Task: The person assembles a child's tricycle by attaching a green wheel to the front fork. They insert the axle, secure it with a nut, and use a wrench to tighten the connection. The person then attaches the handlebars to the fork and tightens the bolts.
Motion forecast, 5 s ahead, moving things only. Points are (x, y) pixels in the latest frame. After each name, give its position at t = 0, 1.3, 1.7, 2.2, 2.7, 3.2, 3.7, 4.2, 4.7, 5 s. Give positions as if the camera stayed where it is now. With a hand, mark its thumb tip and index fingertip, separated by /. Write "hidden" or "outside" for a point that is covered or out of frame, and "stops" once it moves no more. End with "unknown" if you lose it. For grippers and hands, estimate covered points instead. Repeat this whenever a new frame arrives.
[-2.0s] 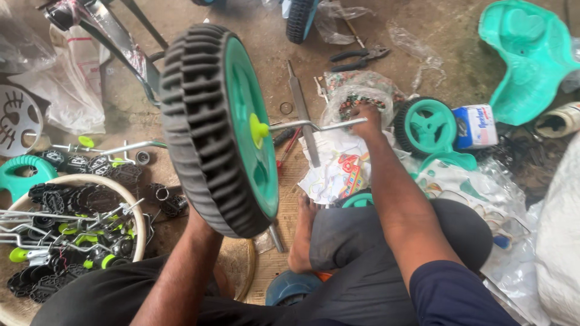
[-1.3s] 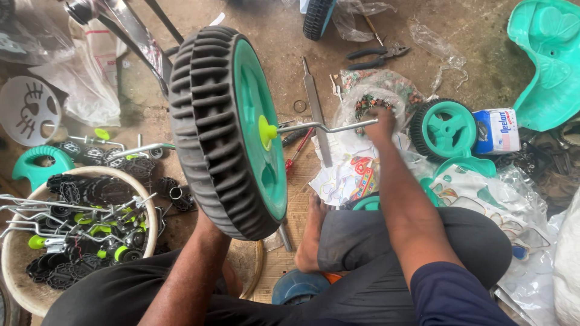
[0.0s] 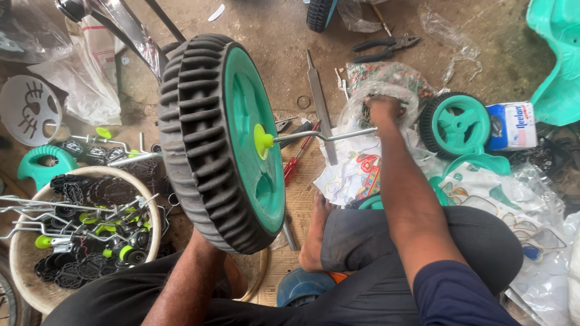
green wheel with black tyre and crank axle: (223, 145) (197, 141) (195, 136) (200, 153) (176, 149) (170, 154) (172, 156) (186, 170) (183, 155) (181, 162)
small brown spacer sleeve: hidden (364, 72) (324, 88) (276, 108) (227, 128) (217, 133) (219, 136) (230, 152) (224, 135) (224, 145)
small brown spacer sleeve: hidden hidden hidden hidden hidden (328, 84) (321, 95) (275, 113) (235, 129) (236, 140)
left hand: (215, 153)/(230, 151) (192, 155)/(207, 157) (187, 153)/(197, 144) (216, 168)/(227, 165) (178, 164)/(185, 151) (210, 173)/(204, 181) (215, 175)/(203, 171) (228, 183)/(221, 175) (224, 176)/(213, 180) (218, 174)/(206, 173)
right hand: (372, 104)/(370, 105) (381, 69)/(368, 75) (311, 120)/(310, 118) (261, 150)/(252, 123) (323, 112)/(317, 105) (340, 84)/(325, 76) (340, 84)/(327, 88) (259, 138)/(252, 137) (310, 118)/(300, 107) (371, 57)/(359, 60)

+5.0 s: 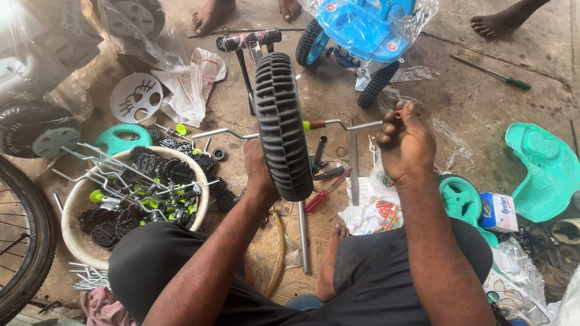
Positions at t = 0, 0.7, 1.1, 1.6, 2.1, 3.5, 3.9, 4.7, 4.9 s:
green wheel with black tyre and crank axle: (284, 128) (290, 125) (343, 155) (336, 157) (337, 157) (348, 157) (344, 158) (317, 112) (310, 119)
small orange spacer sleeve: (398, 115) hidden hidden hidden hidden hidden hidden (271, 118) (267, 123)
left hand: (302, 142)/(295, 139) (290, 128)/(302, 140) (321, 133)/(332, 125) (313, 131)/(329, 138) (316, 134)/(327, 141) (331, 128)/(335, 123) (326, 129)/(325, 123) (291, 108)/(289, 101) (278, 112)/(284, 104)
right hand: (412, 105)/(403, 106) (410, 104)/(397, 114) (319, 87)/(315, 82) (232, 117)/(243, 107) (236, 106)/(246, 103) (257, 98)/(239, 102) (265, 108)/(249, 103) (364, 152)/(366, 123) (352, 139)/(356, 130)

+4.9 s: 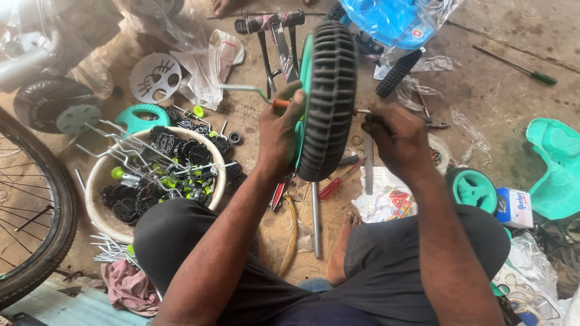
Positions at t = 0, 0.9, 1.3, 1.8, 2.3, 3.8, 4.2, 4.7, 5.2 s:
green wheel with black tyre and crank axle: (325, 102) (319, 101) (288, 96) (252, 98) (234, 90) (286, 81) (299, 90) (304, 97) (303, 96)
metal eye bolt bracket: hidden hidden hidden hidden hidden (373, 133) (391, 113) (391, 117) (393, 110)
metal eye bolt bracket: hidden hidden hidden hidden hidden (371, 160) (388, 136) (393, 152) (393, 152)
small brown spacer sleeve: hidden (346, 107) (325, 83) (285, 73) (269, 64) (318, 84) (328, 95) (331, 103) (332, 101)
small brown spacer sleeve: hidden (353, 107) (334, 82) (293, 70) (276, 61) (326, 82) (337, 95) (339, 103) (341, 100)
left hand: (293, 93)/(299, 85) (280, 97)/(299, 90) (295, 112)/(287, 94) (256, 102)/(251, 96) (252, 98)/(241, 92) (292, 101)/(290, 95) (270, 90)/(288, 92) (273, 95)/(289, 94) (273, 98)/(293, 97)
right hand: (366, 124)/(372, 115) (366, 117)/(372, 109) (360, 144)/(364, 140) (278, 212)/(276, 202) (264, 197)/(272, 195) (379, 137)/(367, 125) (405, 118)/(399, 105) (410, 117)/(398, 112) (393, 118)/(394, 102)

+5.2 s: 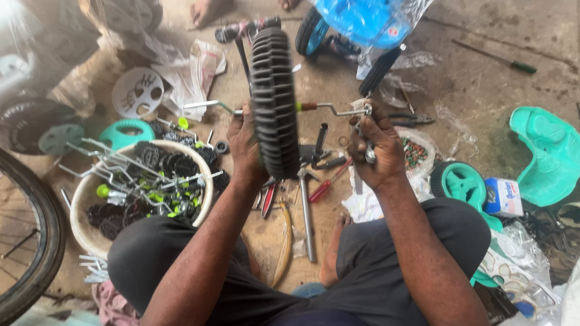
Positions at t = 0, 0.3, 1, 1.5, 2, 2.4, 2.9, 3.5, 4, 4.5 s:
green wheel with black tyre and crank axle: (275, 104) (266, 101) (275, 103) (287, 116) (291, 110) (294, 117) (310, 133) (332, 159) (363, 231) (366, 235)
metal eye bolt bracket: (366, 112) (367, 106) (343, 103) (346, 118) (359, 141) (357, 135) (343, 140) hidden hidden hidden
metal eye bolt bracket: (370, 154) (374, 149) (344, 154) (358, 161) (376, 170) (383, 166) (413, 141) (441, 117) (355, 148) (352, 154)
small brown spacer sleeve: (304, 107) (300, 102) (309, 102) (314, 113) (321, 122) (323, 128) hidden hidden hidden hidden
small brown spacer sleeve: (313, 106) (307, 101) (318, 102) (321, 110) (328, 124) (331, 131) hidden hidden hidden hidden
small orange spacer sleeve: hidden hidden hidden hidden hidden hidden (274, 114) (305, 132) (350, 200) (353, 204)
left hand: (245, 108)/(266, 106) (248, 106)/(259, 103) (253, 103)/(268, 108) (283, 115)/(293, 118) (277, 111)/(286, 113) (283, 109)/(292, 110) (289, 114)/(295, 120) (315, 138)/(320, 140) (362, 212)/(362, 201) (366, 214)/(362, 205)
right hand: (366, 120)/(366, 104) (367, 120)/(367, 99) (345, 113)/(337, 106) (334, 122)/(341, 105) (364, 138)/(347, 115) (370, 131)/(360, 117) (350, 142)/(339, 131) (456, 108)/(457, 99) (368, 147)/(355, 138) (365, 155)/(354, 148)

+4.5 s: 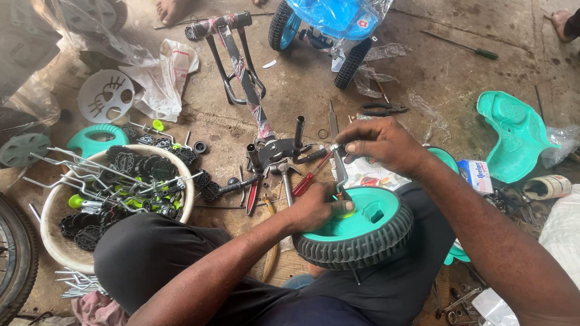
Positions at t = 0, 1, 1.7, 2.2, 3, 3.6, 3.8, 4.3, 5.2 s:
green wheel with black tyre and crank axle: (353, 226) (353, 235) (359, 237) (357, 233) (340, 200) (266, 102) (276, 106) (273, 107) (281, 103)
metal eye bolt bracket: (337, 149) (350, 188) (346, 193) (336, 188) (311, 168) hidden hidden hidden (250, 120)
small orange spacer sleeve: (339, 197) (341, 201) (345, 206) (342, 204) hidden hidden hidden hidden (258, 117)
left hand: (353, 206)/(348, 198) (353, 214)/(345, 208) (359, 219)/(350, 215) (332, 194)/(317, 194) (313, 167)/(315, 168) (229, 101)/(241, 106) (246, 107)/(252, 113) (249, 113)/(252, 112) (259, 130)/(250, 114)
right hand: (349, 150)/(338, 143) (359, 199)/(348, 183) (353, 194)/(340, 179) (351, 195)/(339, 188) (399, 177)/(396, 168) (306, 110)/(301, 91) (308, 102)/(308, 84) (307, 108)/(307, 79) (309, 103)/(300, 105)

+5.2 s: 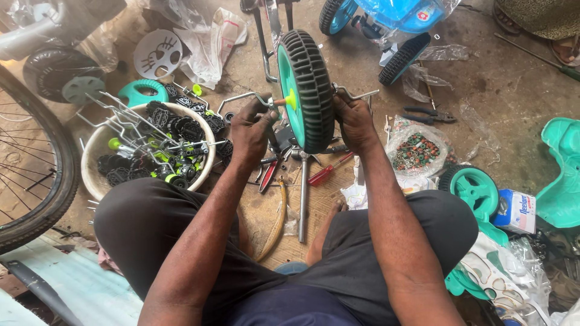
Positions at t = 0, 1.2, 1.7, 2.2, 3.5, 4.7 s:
green wheel with black tyre and crank axle: (305, 91) (300, 96) (301, 96) (294, 97) (292, 91) (291, 90)
tricycle frame with black fork: (273, 36) (273, 36) (273, 36) (273, 36) (273, 36) (302, 19)
metal eye bolt bracket: (341, 92) (331, 91) (333, 92) (327, 87) (320, 75) (327, 89)
metal eye bolt bracket: (270, 103) (265, 111) (267, 112) (262, 116) (263, 117) (259, 97)
small orange spacer sleeve: (279, 102) (274, 107) (276, 109) (271, 111) (271, 110) (266, 96)
left hand: (276, 116)/(271, 97) (269, 121)/(267, 103) (268, 120)/(267, 105) (268, 124)/(267, 106) (279, 111)/(274, 108) (273, 99)/(278, 96)
right hand: (336, 97)/(325, 98) (325, 96)/(317, 102) (326, 97)/(320, 107) (333, 99)/(321, 89) (325, 85)/(329, 73) (322, 106)/(324, 92)

